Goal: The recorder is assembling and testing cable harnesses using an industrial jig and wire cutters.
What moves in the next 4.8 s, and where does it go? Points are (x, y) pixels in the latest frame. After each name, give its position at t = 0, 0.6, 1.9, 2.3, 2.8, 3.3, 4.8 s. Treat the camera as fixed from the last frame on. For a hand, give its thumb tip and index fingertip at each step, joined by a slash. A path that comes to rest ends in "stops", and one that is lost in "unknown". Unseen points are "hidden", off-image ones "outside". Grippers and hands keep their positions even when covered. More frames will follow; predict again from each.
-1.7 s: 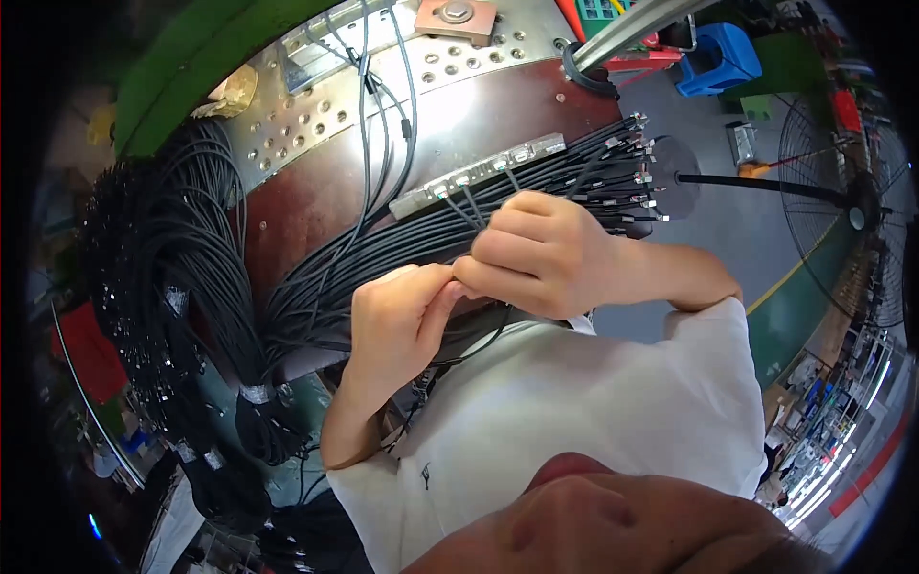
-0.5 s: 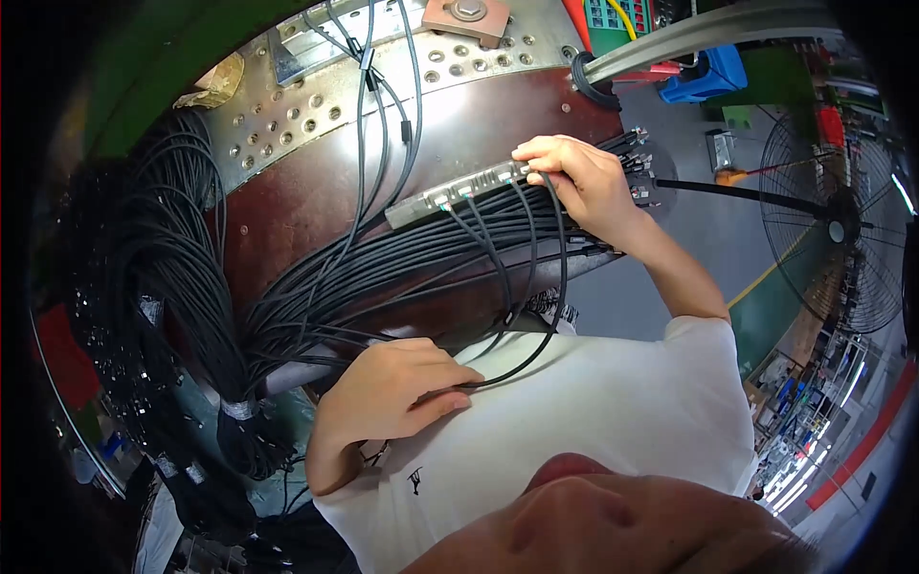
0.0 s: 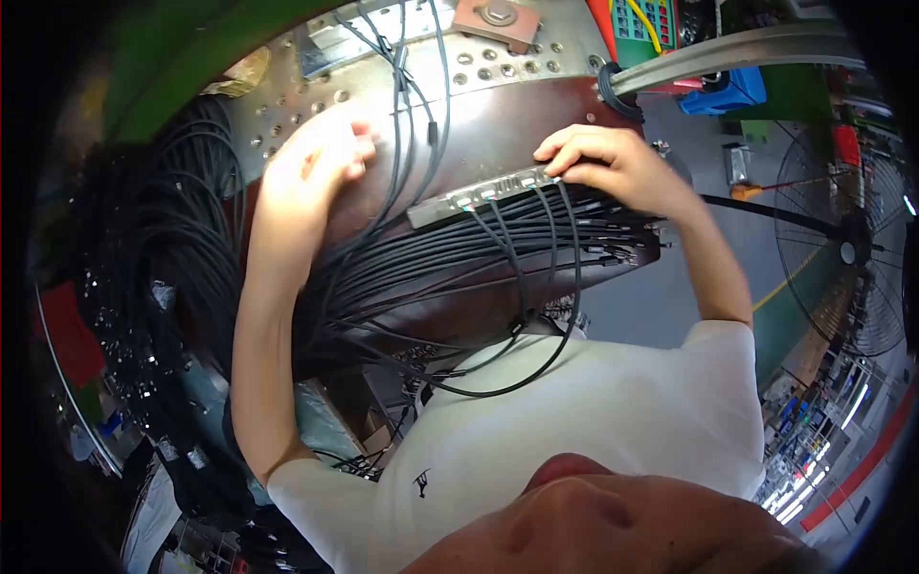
bunch of black cables: (419, 141) (411, 121) hidden hidden hidden hidden hidden
bunch of black cables: (534, 280) (534, 280) (402, 145) (418, 162) stops
left hand: (351, 150)/(368, 123) (383, 35)/(422, 45) (371, 12)/(388, 25) (327, 40)/(321, 28) (352, 41)/(347, 24) (362, 38)/(337, 24) (358, 337)/(344, 321)
right hand: (571, 171)/(558, 162) (444, 3)/outside outside (413, 30)/(398, 9) (435, 31)/(427, 13) (457, 23)/(453, 6) (597, 255)/(591, 241)

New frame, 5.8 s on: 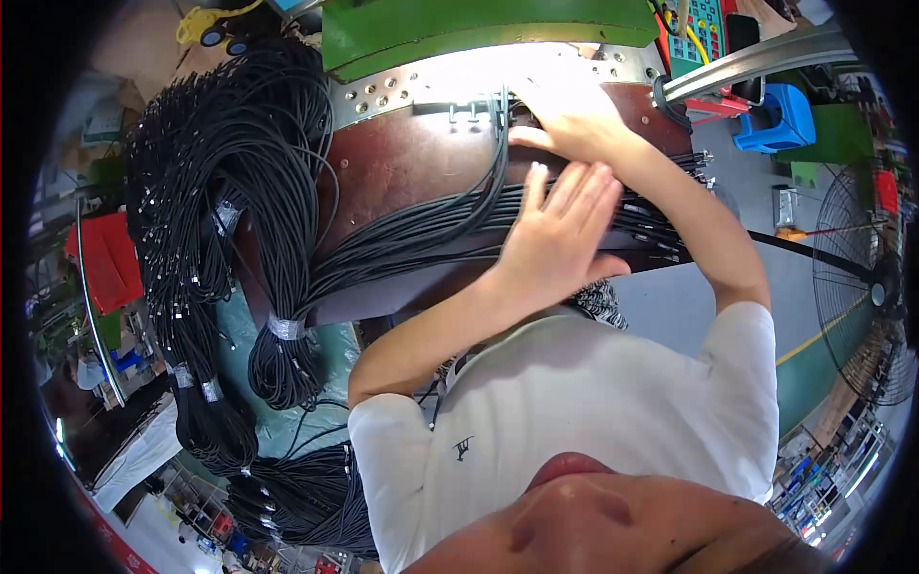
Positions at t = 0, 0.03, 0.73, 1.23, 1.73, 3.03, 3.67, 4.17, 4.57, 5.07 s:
slotted metal jig bar: (488, 106) (488, 106) (488, 106) (488, 106) (488, 106) (554, 160) (561, 162) stops
black plastic runner: (485, 112) (482, 113) (723, 171) hidden hidden hidden hidden hidden hidden hidden
bunch of black cables: hidden hidden hidden (666, 194) (549, 212) (518, 236) (534, 253) (547, 252) (565, 247) (575, 249)
left hand: (609, 275)/(601, 195) (598, 262)/(576, 182) (393, 236)/(385, 222) (666, 204)/(654, 220) (554, 211)/(573, 219) (513, 227)/(539, 228) (526, 255)/(553, 260) (536, 257)/(562, 272) (542, 249)/(566, 262) (562, 255)/(582, 291)
right hand: (524, 132)/(529, 84) (517, 127)/(522, 78) (721, 190)/(743, 175) (646, 241)/(652, 219) (583, 154)/(574, 126) (554, 178)/(539, 165) (575, 183)/(560, 164) (575, 187)/(552, 172) (599, 162)/(599, 149) (593, 171)/(597, 159)

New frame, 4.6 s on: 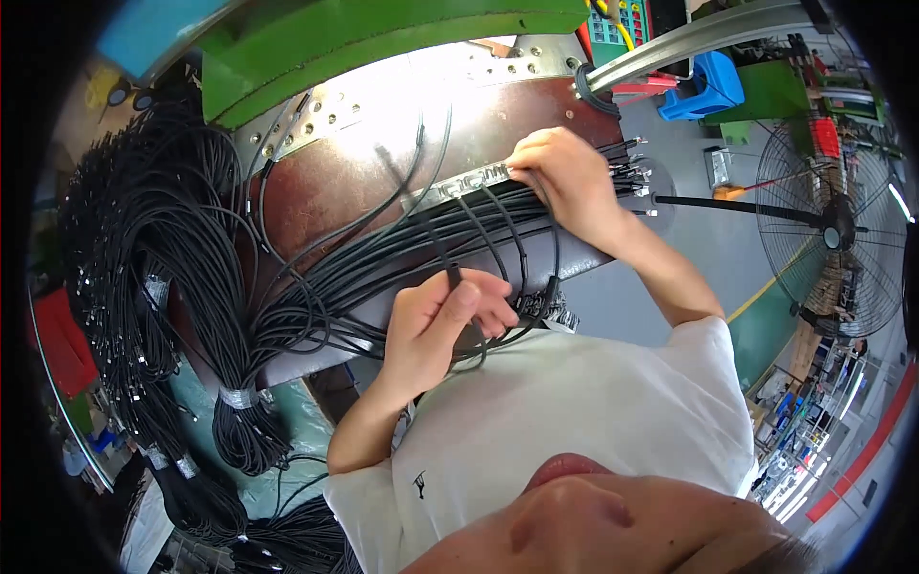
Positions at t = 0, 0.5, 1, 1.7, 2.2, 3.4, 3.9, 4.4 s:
slotted metal jig bar: (485, 177) (481, 182) (491, 171) (485, 180) (493, 178) (464, 191) (467, 185) (483, 164)
bunch of black cables: (425, 158) (425, 158) (425, 158) (419, 151) (412, 136) hidden hidden hidden
bunch of black cables: (498, 273) (510, 271) (535, 267) (526, 268) (526, 268) (521, 283) (509, 281) (521, 274)
black cable with connector: hidden hidden hidden hidden hidden (486, 264) (470, 239) (251, 273)
left hand: (474, 284)/(502, 289) (496, 284)/(524, 315) (561, 273)/(577, 312) (329, 53)/(346, 60) (387, 32)/(437, 47) (168, 298)/(204, 278) (481, 237)/(479, 251) (251, 277)/(266, 242)
right hand: (522, 172)/(519, 160) (516, 182)/(518, 169) (542, 168)/(531, 155) (542, 178)/(547, 169) (457, 12)/(452, 4) (479, 187)/(471, 158) (478, 194)/(470, 172) (580, 140)/(571, 125)

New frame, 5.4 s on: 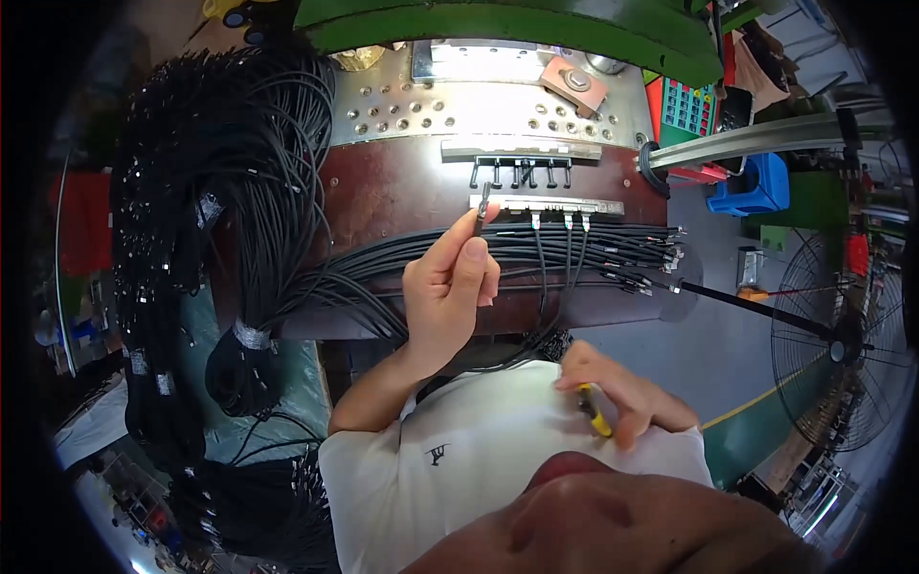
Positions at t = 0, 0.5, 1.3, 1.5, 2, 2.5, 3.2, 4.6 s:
yellow-handled wire cutters: (593, 412) (538, 269) (543, 261) (539, 259) (539, 257) (572, 254) (548, 254) (535, 276)
black cable with connector: (478, 230) (455, 266) (460, 267) (459, 263) (458, 261) (452, 250) (443, 247) (450, 262)
left hand: (477, 243)/(492, 204) (463, 282)/(467, 229) (456, 270)/(480, 255) (457, 267)/(477, 259) (456, 266)/(464, 258) (446, 244)/(469, 263) (447, 252)/(455, 221) (456, 264)/(469, 241)
right hand: (609, 443)/(558, 390) (532, 282)/(528, 226) (549, 274)/(540, 220) (547, 276)/(535, 221) (548, 275)/(529, 218) (551, 286)/(547, 229) (540, 269)/(548, 208) (543, 305)/(526, 278)

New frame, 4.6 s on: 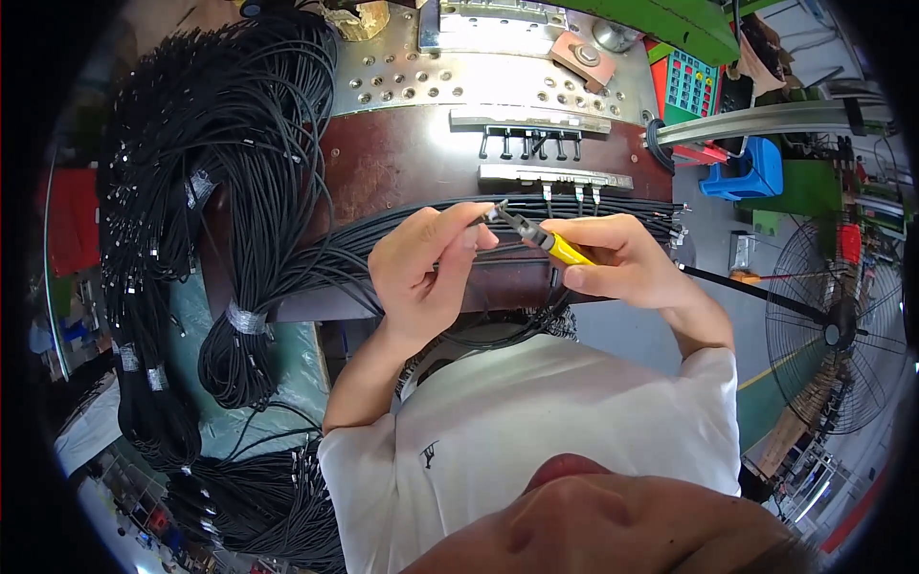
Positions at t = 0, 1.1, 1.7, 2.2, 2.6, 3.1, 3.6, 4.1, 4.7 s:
yellow-handled wire cutters: (553, 244) (539, 210) (558, 238) (653, 192) (692, 63) hidden hidden hidden hidden
black cable with connector: (471, 225) (468, 219) (475, 220) (467, 207) (515, 209) (581, 231) (436, 262) (559, 260) (562, 279)
left hand: (472, 231)/(487, 206) (464, 220)/(486, 192) (456, 213)/(495, 228) (454, 206)/(495, 196) (511, 217)/(519, 183) (588, 248)/(581, 189) (443, 273)/(430, 280) (437, 295)/(420, 295) (553, 305)/(552, 327)
right hand: (563, 274)/(542, 247) (548, 230)/(534, 174) (577, 237)/(525, 253) (617, 195)/(663, 133) (681, 63)/(698, 63) (606, 253)/(596, 241) (460, 286)/(472, 265) (660, 248)/(672, 239) (582, 276)/(595, 262)

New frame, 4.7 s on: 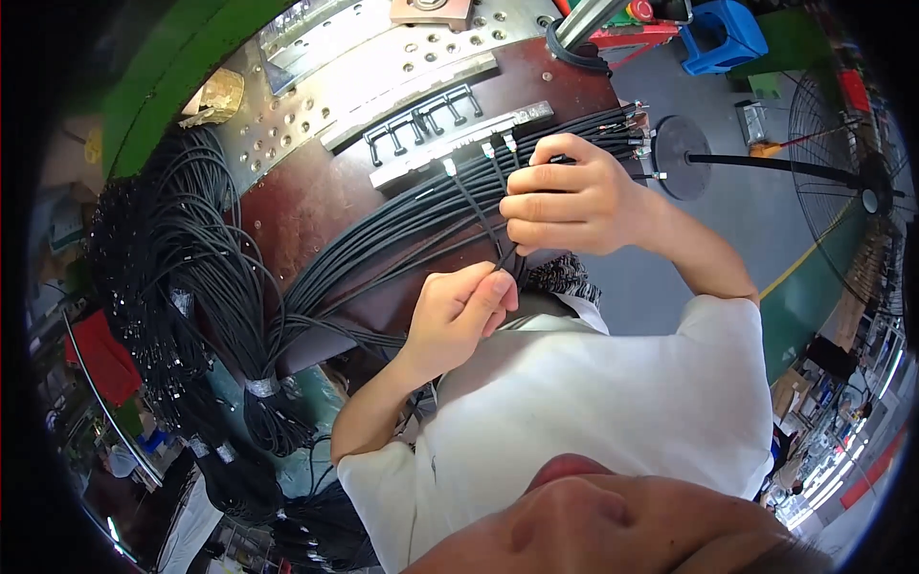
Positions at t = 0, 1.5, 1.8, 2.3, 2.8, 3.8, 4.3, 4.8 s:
slotted metal jig bar: (461, 143) (437, 143) (438, 144) (436, 147) (437, 141) (347, 53) hidden hidden
bunch of black cables: (503, 241) (503, 241) (503, 241) (503, 241) (503, 241) (432, 190) (385, 136) (406, 127)
black cable with connector: (510, 251) (459, 206) (461, 205) (464, 204) (459, 208) hidden hidden hidden
left hand: (504, 286)/(516, 306) (405, 161)/(394, 155) (405, 163)/(398, 158) (399, 170)/(395, 164) (409, 179)/(395, 154) (397, 130)/(432, 143) (311, 37)/(335, 42) (308, 58)/(311, 36)
right hand: (520, 247)/(526, 227) (455, 145)/(436, 141) (452, 147)/(440, 141) (451, 152)/(437, 148) (468, 126)/(445, 110) (354, 64)/(351, 47) outside (388, 34)/(386, 28)

